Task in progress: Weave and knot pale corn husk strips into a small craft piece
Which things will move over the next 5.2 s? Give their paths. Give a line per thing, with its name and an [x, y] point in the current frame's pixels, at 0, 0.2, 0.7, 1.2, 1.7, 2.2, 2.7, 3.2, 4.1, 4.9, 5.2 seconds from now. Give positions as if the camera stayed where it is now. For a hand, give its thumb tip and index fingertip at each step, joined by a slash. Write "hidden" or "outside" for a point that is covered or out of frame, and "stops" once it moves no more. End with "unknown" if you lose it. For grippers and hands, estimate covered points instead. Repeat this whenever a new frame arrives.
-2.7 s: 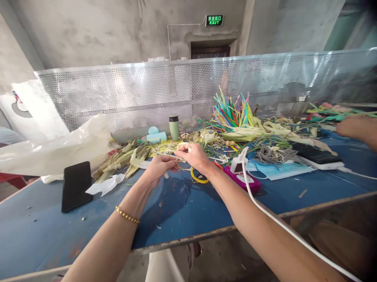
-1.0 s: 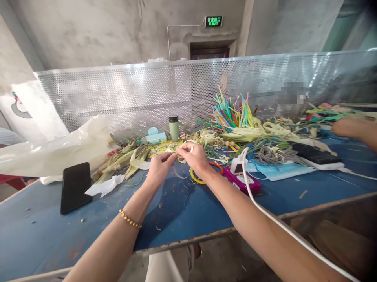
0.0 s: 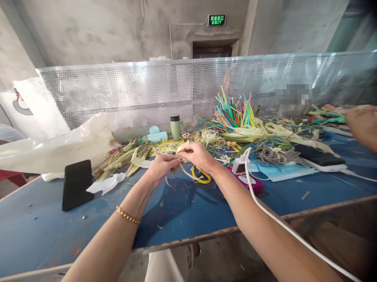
pale corn husk strip craft piece: [179, 158] [180, 159] [180, 161] [178, 159] [177, 160] [176, 159] [172, 156] [174, 154] stops
left hand: [183, 162]/[183, 167] [183, 163]/[181, 170] [181, 167]/[180, 170] [179, 160]/[179, 161] [181, 160]/[180, 161] [181, 159]/[180, 162] [174, 156]/[172, 156] [177, 156]/[174, 153] [180, 158]/[177, 159] [181, 159]/[179, 161] [181, 160]/[179, 163]
right hand: [177, 155]/[177, 157] [177, 156]/[180, 160] [177, 156]/[181, 162] [179, 150]/[183, 157] [177, 156]/[180, 159] [178, 157]/[179, 158] [180, 147]/[182, 151] [177, 157]/[177, 162] [179, 158]/[179, 162] [180, 152]/[181, 157] [178, 153]/[183, 158]

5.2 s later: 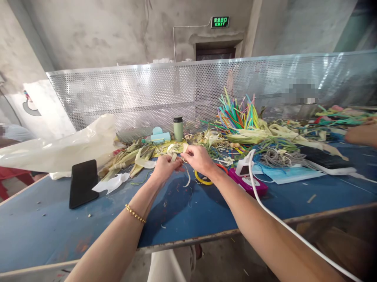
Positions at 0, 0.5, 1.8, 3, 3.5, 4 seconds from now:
left hand: [184, 161]/[183, 164] [186, 164]/[185, 167] [185, 160]/[183, 160] [181, 158]/[180, 154] [175, 162]/[183, 151] [181, 166]/[190, 150]
right hand: [182, 154]/[186, 160] [183, 154]/[187, 159] [186, 146]/[187, 153] [181, 153]/[174, 152] [189, 149]/[179, 147] [183, 149]/[181, 149]

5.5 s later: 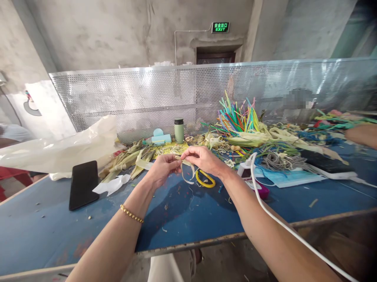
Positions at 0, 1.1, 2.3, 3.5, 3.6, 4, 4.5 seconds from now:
left hand: [187, 163]/[184, 164] [182, 162]/[180, 162] [181, 160]/[179, 158] stops
right hand: [186, 158]/[182, 160] [188, 155]/[189, 158] [179, 156]/[180, 159] [179, 156]/[183, 160] [179, 156]/[184, 160] [181, 156]/[185, 163] [181, 158]/[182, 161]

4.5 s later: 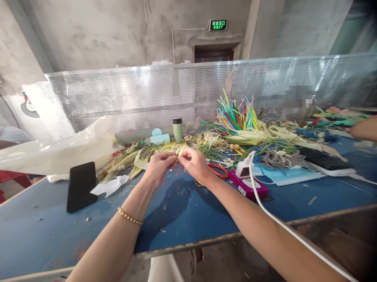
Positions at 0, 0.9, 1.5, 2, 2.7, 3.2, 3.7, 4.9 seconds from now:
left hand: [180, 157]/[179, 156] [179, 157]/[178, 155] [182, 158]/[182, 157] [176, 157]/[176, 157] [174, 159]/[175, 157] [178, 164]/[175, 168] [180, 167]/[181, 159] [184, 168]/[183, 162]

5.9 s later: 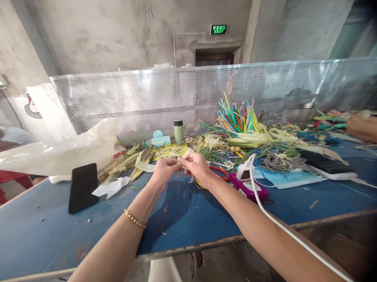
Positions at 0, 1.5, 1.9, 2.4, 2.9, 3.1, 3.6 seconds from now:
pale corn husk strip craft piece: [180, 161] [179, 163] [178, 162] [179, 162] [182, 165] [182, 165] [187, 175]
left hand: [184, 165]/[184, 168] [181, 165]/[178, 165] [181, 164]/[177, 163] [183, 164]/[179, 164] [184, 168]/[182, 168] [183, 169]/[183, 169] [190, 177]/[186, 178]
right hand: [179, 160]/[181, 163] [184, 153]/[179, 159] [181, 159]/[186, 167] [181, 160]/[184, 162] [182, 159]/[185, 166] [183, 161]/[183, 164] [180, 156]/[179, 157]

